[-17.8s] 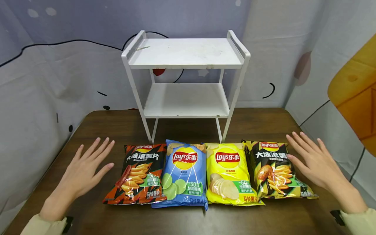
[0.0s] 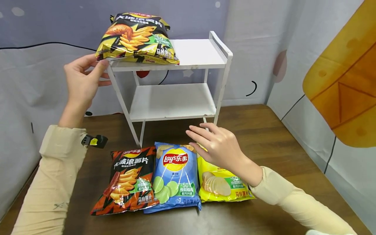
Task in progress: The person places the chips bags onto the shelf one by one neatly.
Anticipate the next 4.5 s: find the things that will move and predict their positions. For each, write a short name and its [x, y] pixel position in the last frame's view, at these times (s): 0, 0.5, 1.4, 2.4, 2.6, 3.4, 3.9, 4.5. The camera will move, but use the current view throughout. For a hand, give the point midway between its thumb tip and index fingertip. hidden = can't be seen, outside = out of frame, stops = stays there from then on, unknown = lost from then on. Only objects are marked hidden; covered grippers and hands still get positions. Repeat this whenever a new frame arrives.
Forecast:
yellow Lay's chips bag: [220, 174] [220, 174] [220, 174] [221, 171] [222, 172] [221, 171] [221, 170] [223, 163]
right hand: [189, 137] [198, 154] [214, 183] [214, 190] [216, 190] [217, 188] [217, 183] [224, 171]

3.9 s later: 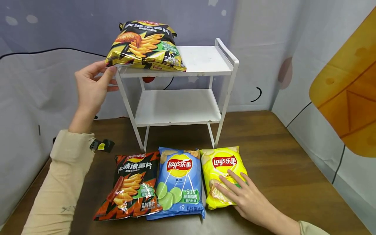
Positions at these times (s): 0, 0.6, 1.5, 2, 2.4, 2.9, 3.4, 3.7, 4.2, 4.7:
yellow Lay's chips bag: [226, 177] [229, 170] [245, 162] [253, 158] [259, 153] [267, 131] [260, 104] [253, 88] [236, 65] [222, 50]
right hand: [222, 190] [229, 178] [244, 172] [256, 171] [265, 168] [275, 153] [266, 121] [256, 103] [237, 76] [221, 56]

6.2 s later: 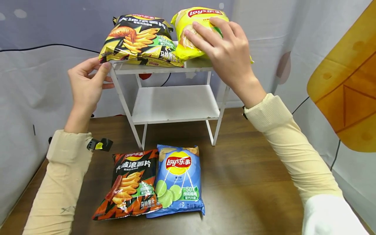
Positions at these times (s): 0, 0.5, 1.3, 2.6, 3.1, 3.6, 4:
right hand: [195, 35] [196, 36] [195, 46] [195, 47] [199, 67] [198, 95] [194, 124]

